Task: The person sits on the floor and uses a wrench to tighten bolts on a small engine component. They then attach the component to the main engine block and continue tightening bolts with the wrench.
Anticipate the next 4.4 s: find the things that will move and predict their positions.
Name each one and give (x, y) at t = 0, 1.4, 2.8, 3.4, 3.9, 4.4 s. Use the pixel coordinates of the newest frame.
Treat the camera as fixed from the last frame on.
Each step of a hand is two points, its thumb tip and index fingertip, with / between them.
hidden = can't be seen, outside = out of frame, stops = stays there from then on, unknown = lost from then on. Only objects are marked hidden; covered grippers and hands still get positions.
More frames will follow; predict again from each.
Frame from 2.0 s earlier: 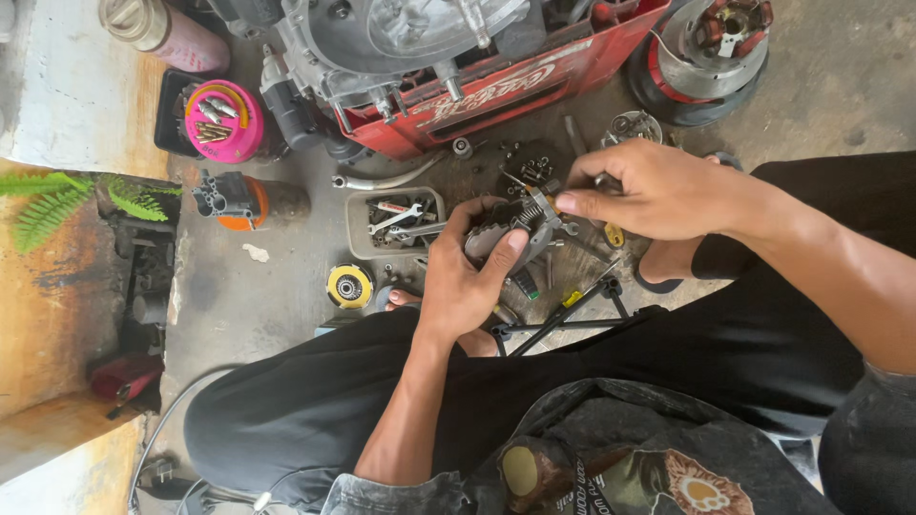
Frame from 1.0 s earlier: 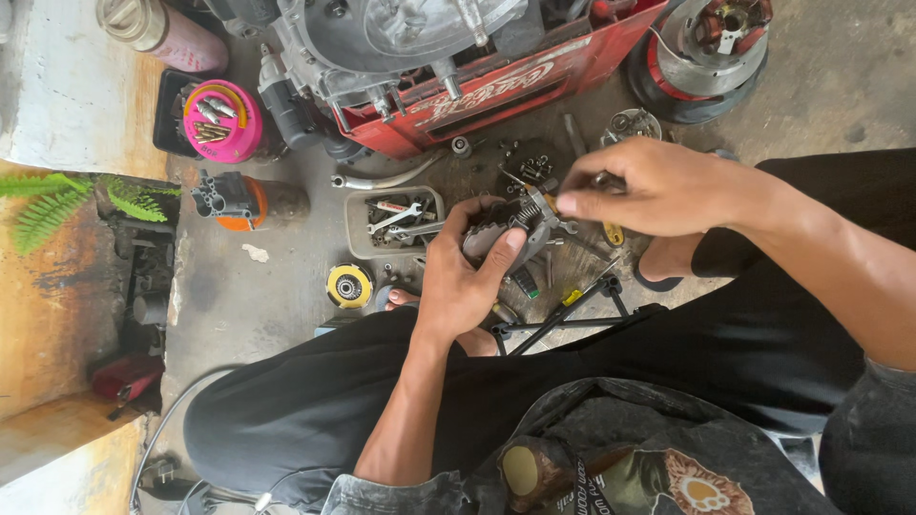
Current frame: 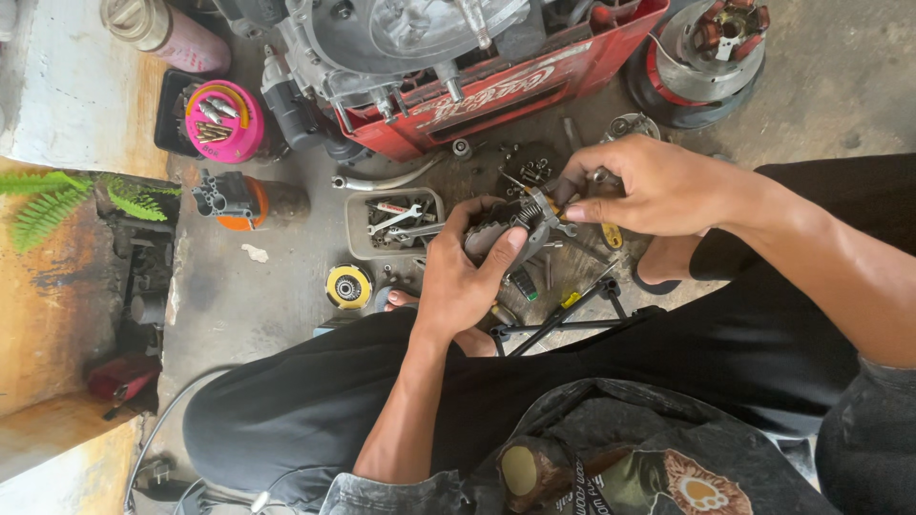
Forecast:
grey metal engine component with spring: (511, 229) (447, 201) (454, 213) (449, 215) (445, 218) (441, 218)
silver socket wrench: hidden hidden (557, 169) (547, 181) stops
left hand: (513, 225)/(494, 202) (446, 197)/(429, 187) (479, 229)/(432, 187) (478, 229)/(431, 194) (476, 227)/(428, 198) (473, 228)/(423, 197)
right hand: (564, 207)/(561, 208) (535, 171)/(550, 153) (546, 186)/(513, 142) (543, 196)/(501, 153) (544, 202)/(496, 158) (540, 198)/(488, 154)

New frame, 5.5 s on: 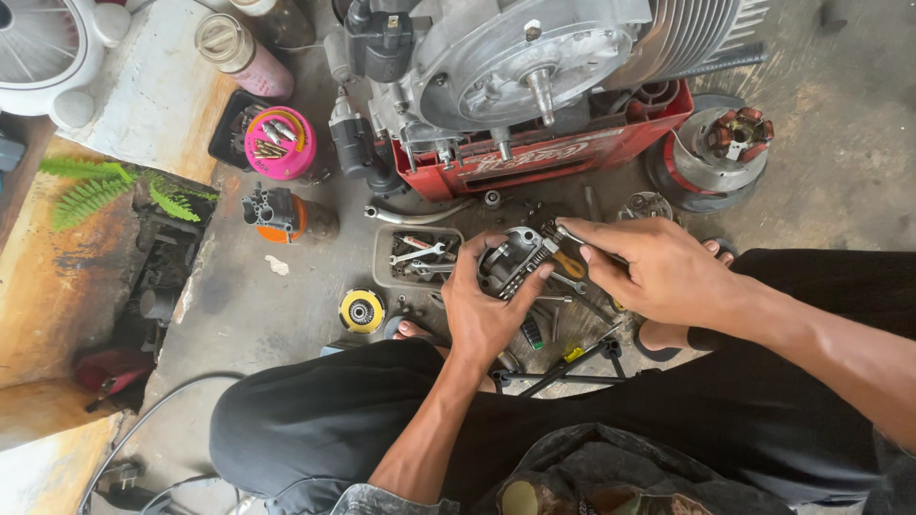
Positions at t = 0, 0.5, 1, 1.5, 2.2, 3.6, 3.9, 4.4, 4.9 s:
grey metal engine component with spring: (514, 262) (519, 264) (539, 273) (551, 293) (527, 261) (560, 293) (555, 291) (511, 252) (551, 286)
silver socket wrench: (590, 245) (588, 248) (575, 239) (586, 225) (590, 215) (608, 246) (611, 233) (579, 223) (596, 236)
left hand: (551, 270)/(498, 238) (548, 269)/(499, 237) (536, 265)/(533, 255) (555, 306)/(544, 271) (532, 261)/(515, 252) (570, 311)/(558, 266) (569, 306)/(550, 268) (518, 252)/(497, 243) (561, 304)/(548, 260)
right hand: (592, 253)/(561, 234) (595, 255)/(564, 231) (580, 246)/(542, 216) (593, 205)/(576, 203) (589, 222)/(593, 202) (596, 215)/(579, 191) (601, 207)/(590, 181) (602, 243)/(599, 228) (604, 226)/(578, 217)

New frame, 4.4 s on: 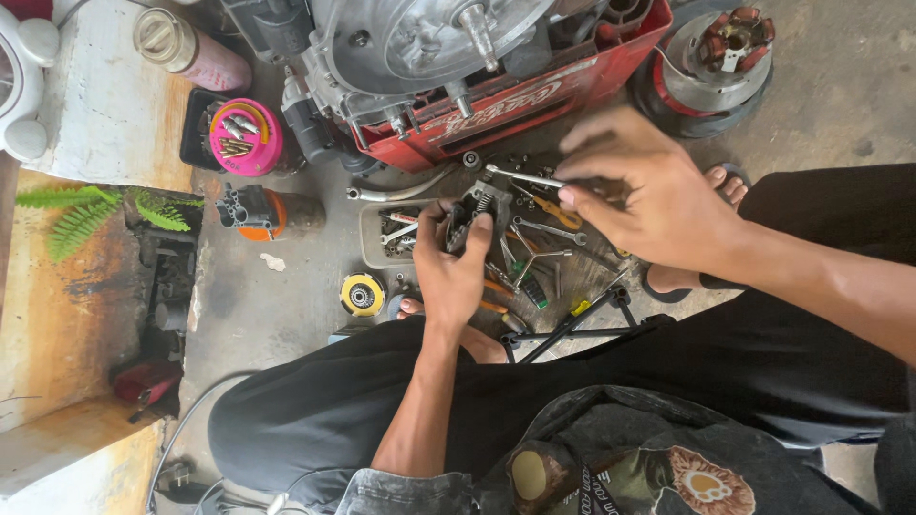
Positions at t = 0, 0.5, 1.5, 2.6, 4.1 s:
grey metal engine component with spring: (477, 220) (519, 252) (473, 218) (501, 232) (508, 235)
silver socket wrench: (537, 179) (561, 189) (526, 185) (561, 170) (565, 172)
left hand: (483, 219)/(462, 212) (532, 270)/(513, 223) (476, 223)/(458, 213) (519, 238)/(492, 221) (529, 246)/(497, 224)
right hand: (564, 197)/(559, 181) (568, 177)/(539, 171) (562, 209)/(559, 195) (563, 162)/(561, 141) (563, 156)/(555, 142)

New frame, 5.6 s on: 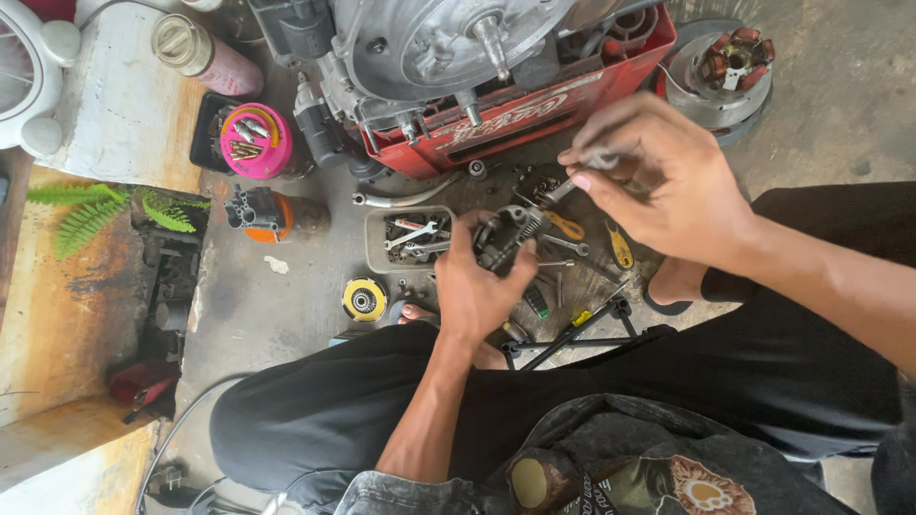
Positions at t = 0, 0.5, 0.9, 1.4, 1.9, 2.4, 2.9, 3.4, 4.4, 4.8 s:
grey metal engine component with spring: (508, 236) (485, 230) (519, 253) (524, 246) (478, 224) (533, 264) (509, 240) (494, 236) (527, 268) (520, 258)
silver socket wrench: (575, 177) (544, 194) (564, 196) (582, 171) (547, 191) (571, 188) (579, 182) (555, 204) (604, 213) (606, 180)
left hand: (528, 248)/(495, 223) (494, 238)/(467, 217) (528, 267)/(501, 227) (541, 264)/(514, 230) (487, 230)/(468, 222) (547, 277)/(526, 243) (526, 250)/(501, 232) (491, 233)/(489, 221) (529, 275)/(525, 246) (526, 262)/(511, 234)
right hand: (576, 179)/(589, 166) (569, 210)/(564, 191) (575, 177)/(552, 170) (581, 166)/(575, 123) (572, 208)/(584, 202) (579, 172)/(551, 165) (572, 188)/(575, 179) (565, 218)/(552, 211) (575, 179)/(563, 187) (582, 196)/(594, 231)

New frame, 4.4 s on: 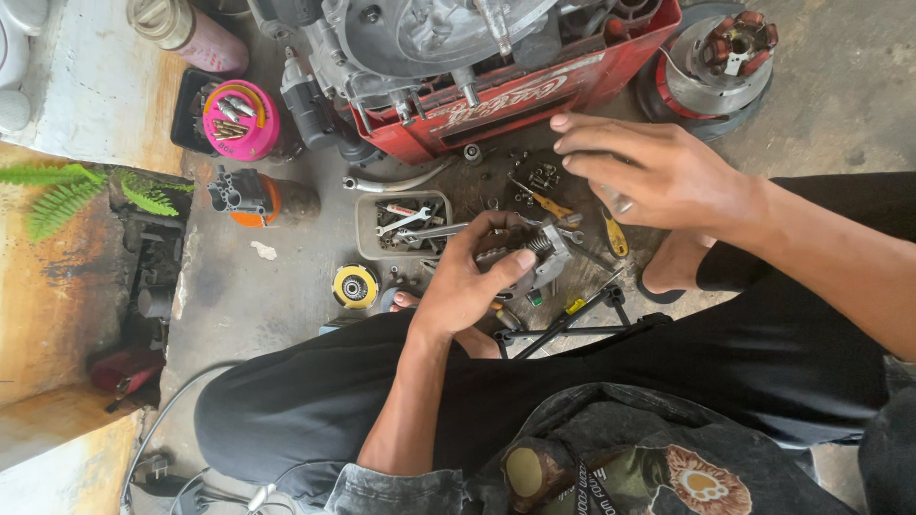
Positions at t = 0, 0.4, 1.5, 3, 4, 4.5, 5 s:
silver socket wrench: (613, 196) (614, 162) (613, 170) (610, 166) stops
left hand: (530, 261)/(525, 230) (528, 247)/(512, 219) (528, 244)/(512, 216) (524, 239)/(509, 210) stops
right hand: (582, 160)/(569, 169) (588, 178)/(599, 216) (571, 198)/(573, 216) (570, 210)/(558, 197) (571, 210)/(558, 196) (567, 197)/(560, 204) (571, 203)/(561, 190)

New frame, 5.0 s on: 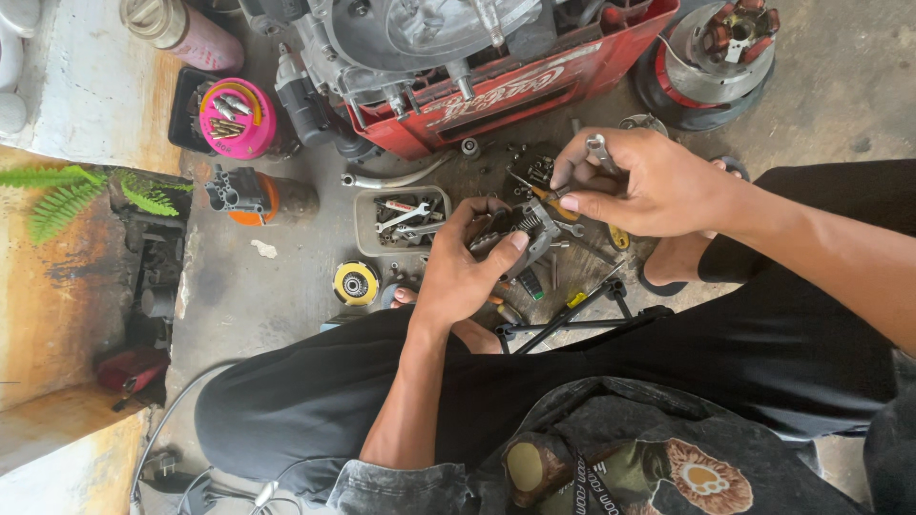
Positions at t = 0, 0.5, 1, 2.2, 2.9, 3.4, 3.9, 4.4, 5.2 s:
grey metal engine component with spring: (517, 233) (516, 233) (517, 233) (515, 232) (515, 233) (514, 232) (512, 231) (468, 194) (448, 190)
silver socket wrench: (603, 154) (597, 156) (595, 150) (591, 157) (590, 159) (591, 161) (596, 148) (559, 142) (554, 136)
left hand: (521, 232)/(506, 206) (522, 233)/(505, 207) (522, 233)/(507, 209) (518, 231)/(504, 204) (521, 232)/(506, 208) (520, 237)/(503, 212) (518, 231)/(501, 207) (466, 193)/(451, 190) (448, 184)/(434, 186)
right hand: (566, 197)/(556, 184) (558, 190)/(551, 197) (564, 199)/(548, 179) (559, 195)/(549, 194) (560, 196)/(554, 192) (562, 192)/(549, 193) (571, 187)/(557, 178) (554, 171)/(571, 163) (549, 155)/(563, 148)

